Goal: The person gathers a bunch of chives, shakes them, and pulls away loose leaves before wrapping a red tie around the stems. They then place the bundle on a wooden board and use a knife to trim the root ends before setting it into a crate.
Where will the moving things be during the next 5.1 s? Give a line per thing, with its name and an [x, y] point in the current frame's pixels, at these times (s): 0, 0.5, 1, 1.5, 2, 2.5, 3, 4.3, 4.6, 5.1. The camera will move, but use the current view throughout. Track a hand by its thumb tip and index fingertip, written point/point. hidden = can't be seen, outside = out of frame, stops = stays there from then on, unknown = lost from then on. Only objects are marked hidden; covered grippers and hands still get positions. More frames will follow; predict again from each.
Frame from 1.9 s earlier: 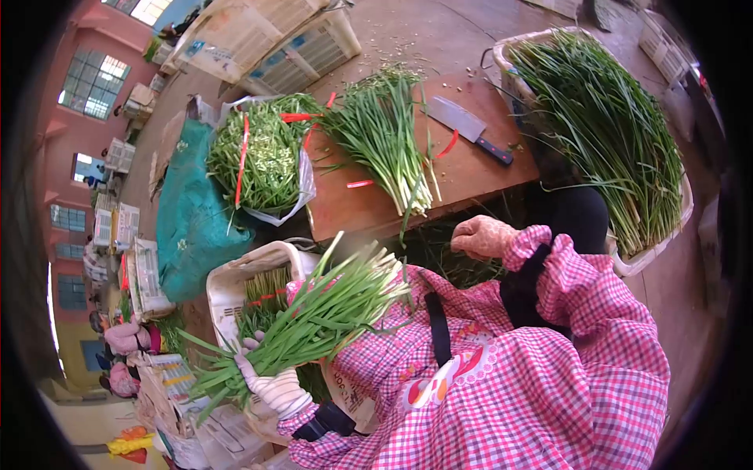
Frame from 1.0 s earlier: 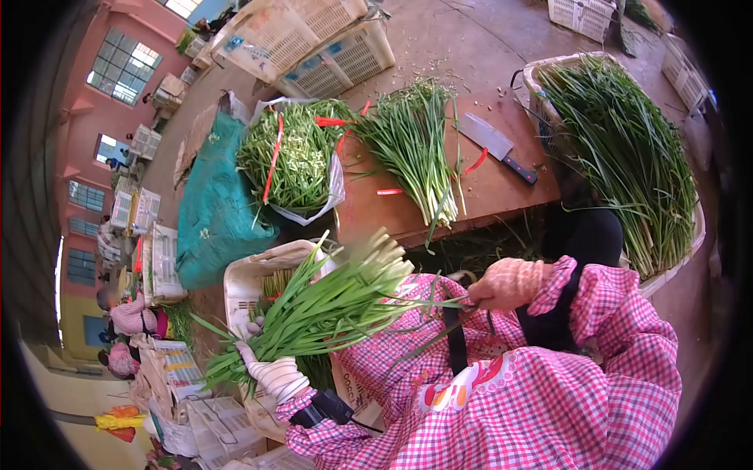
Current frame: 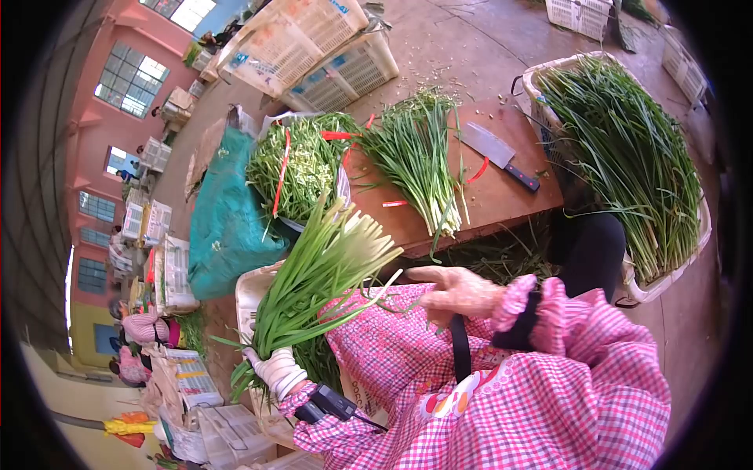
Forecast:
bunch of green chives: [308, 288] [304, 295] [300, 276] [292, 290] [318, 292] [323, 284] [317, 293] [319, 291] [304, 287] [308, 294]
left hand: [242, 344]/[250, 328] [223, 332]/[235, 310] [240, 336]/[237, 320] [211, 331]/[216, 310] [237, 325]/[249, 304] [246, 331]/[256, 309] [232, 320]/[241, 300] [239, 318]/[243, 300] [229, 328]/[230, 310] [230, 333]/[234, 315]
right hand: [420, 303]/[414, 274] [482, 323]/[498, 329] [420, 286]/[408, 257] [513, 289]/[516, 280] [382, 280]/[382, 279] [439, 284]/[429, 272] [459, 316]/[460, 319] [481, 321]/[483, 327] [541, 281]/[540, 275] [414, 305]/[407, 287]

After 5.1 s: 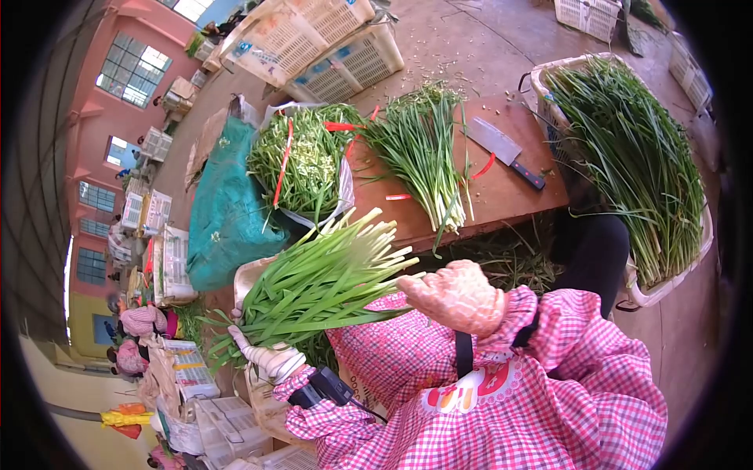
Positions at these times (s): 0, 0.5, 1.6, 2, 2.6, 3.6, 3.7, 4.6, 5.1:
bunch of green chives: [308, 288] [313, 291] [311, 288] [305, 282] [326, 281] [341, 288] [339, 291] [323, 300] [312, 304]
left hand: [229, 327]/[232, 308] [234, 321]/[235, 299] [232, 321]/[231, 301] [227, 334]/[225, 306] [247, 328]/[247, 304] [264, 305]/[272, 298] [260, 304]/[269, 298] [240, 324]/[245, 311] [233, 347]/[233, 328]
right hand: [418, 303]/[411, 283] [450, 323]/[450, 319] [462, 335]/[458, 334] [493, 302]/[481, 286] [434, 299]/[433, 299] [434, 306]/[435, 291] [441, 336]/[437, 331] [410, 282]/[401, 276] [503, 257]/[500, 257]

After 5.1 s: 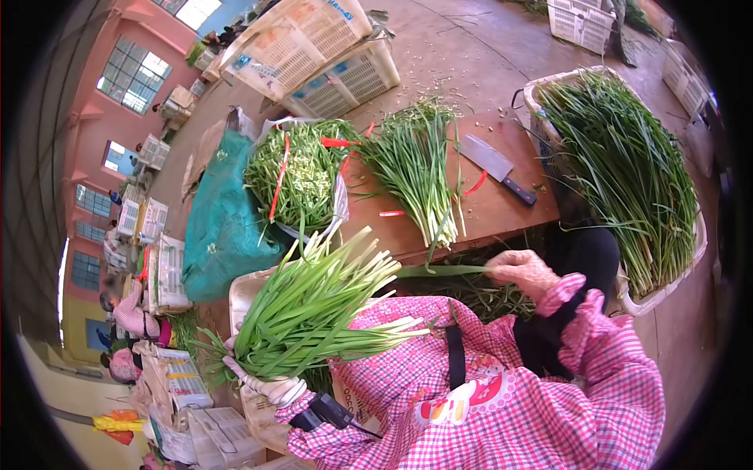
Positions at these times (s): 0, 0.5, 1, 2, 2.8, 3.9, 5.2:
bunch of green chives: [306, 317] [321, 322] [315, 314] [312, 322] [326, 326] [315, 334] [319, 359]
left hand: [228, 357]/[228, 338] [239, 351]/[236, 333] [239, 341]/[245, 332] [230, 351]/[241, 346] [224, 321]/[243, 312] [214, 349]/[226, 344] [216, 365]/[230, 370]
right hand: [494, 272]/[490, 272] [415, 297]/[404, 295] [456, 320]/[444, 325] [401, 277]/[392, 269] [487, 315]/[484, 325] [411, 298]/[403, 280] [429, 303]/[419, 291]

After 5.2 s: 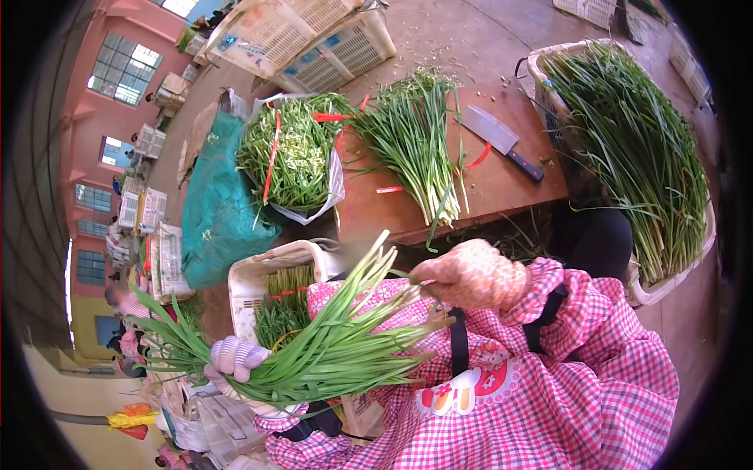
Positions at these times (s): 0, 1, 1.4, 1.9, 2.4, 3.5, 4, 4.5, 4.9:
bunch of green chives: [312, 355] [314, 358] [307, 348] [297, 355] [317, 365] [312, 371] [277, 385] [248, 433] [260, 381]
left hand: [206, 366]/[221, 371] [206, 378]/[217, 376] [206, 371]/[219, 371] [193, 376]/[202, 372] [193, 383]/[208, 384] [200, 388]/[213, 387] [203, 379]/[221, 379] [198, 437]/[207, 424] [151, 423]/[154, 410]
right hand: [429, 292]/[418, 279] [407, 313]/[396, 301] [415, 309]/[404, 301] [501, 291]/[503, 287] [401, 305]/[385, 293] [422, 293]/[407, 286] [427, 306]/[419, 304] [422, 302]/[412, 301] [471, 276]/[466, 271]

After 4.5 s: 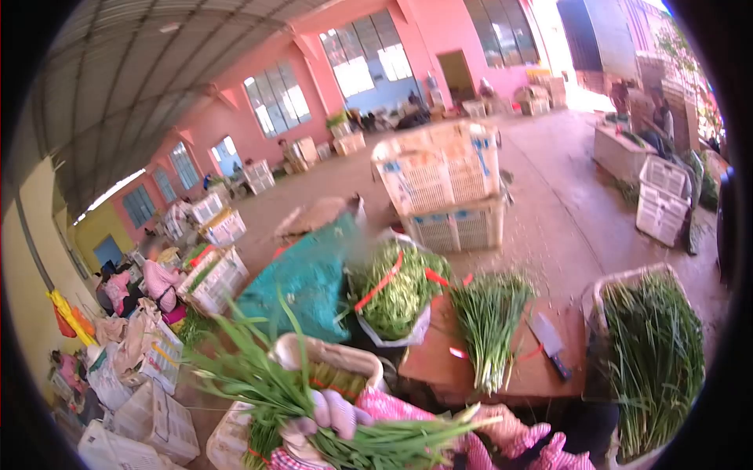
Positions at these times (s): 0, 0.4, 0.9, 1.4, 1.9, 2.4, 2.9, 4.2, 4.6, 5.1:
bunch of green chives: [359, 437] [332, 420] [323, 430] [348, 441] [351, 458] [357, 464] [352, 457] [364, 446] [369, 448] [361, 437]
left hand: [302, 425]/[317, 421] [227, 389]/[236, 383] [222, 401]/[235, 404] [245, 406]/[256, 413] [251, 430]/[256, 431] [253, 436]/[259, 435] [249, 421]/[255, 423] [266, 434]/[274, 435] [281, 435]/[287, 435] [265, 426]/[275, 431]
right hand: [470, 420]/[461, 419] [499, 420]/[496, 418] [501, 423]/[498, 410] [481, 446]/[468, 416] [482, 451]/[481, 447] [491, 440]/[480, 441] [500, 424]/[496, 427] [452, 439]/[433, 436] [442, 427]/[425, 427] [467, 444]/[443, 441]

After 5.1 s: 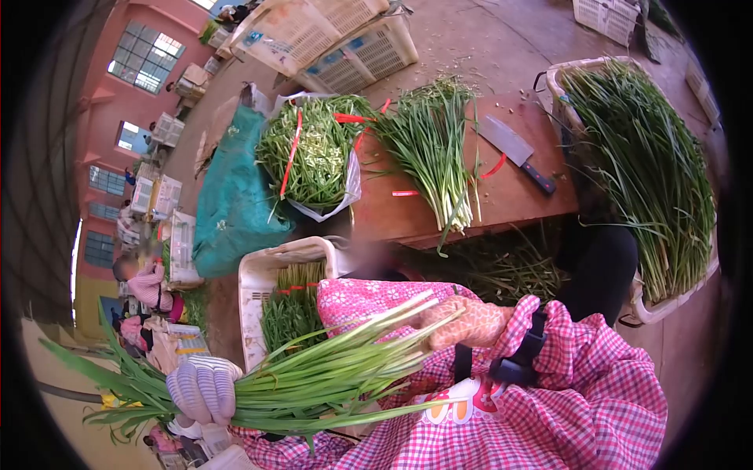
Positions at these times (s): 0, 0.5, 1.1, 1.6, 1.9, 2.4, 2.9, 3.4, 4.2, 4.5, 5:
bunch of green chives: [294, 382] [279, 388] [277, 393] [284, 390] [300, 403] [291, 398] [292, 370] [289, 349] [322, 332] [321, 341] [319, 338]
left hand: [182, 426]/[200, 423] [172, 425]/[191, 421] [192, 436]/[213, 429] [208, 429]/[226, 425] [233, 451]/[256, 444] [239, 454]/[255, 446] [213, 412]/[216, 403] [165, 357]/[176, 348] [222, 317]/[234, 307] [216, 324]/[226, 317] [206, 323]/[218, 321]
right hand: [432, 347]/[406, 341] [524, 281]/[516, 270] [414, 342]/[393, 308] [430, 331]/[413, 314] [374, 351]/[354, 337] [497, 276]/[487, 294] [602, 237]/[588, 243] [519, 301]/[518, 292] [503, 287]/[495, 280] [460, 298]/[452, 280] [473, 312]/[468, 303]

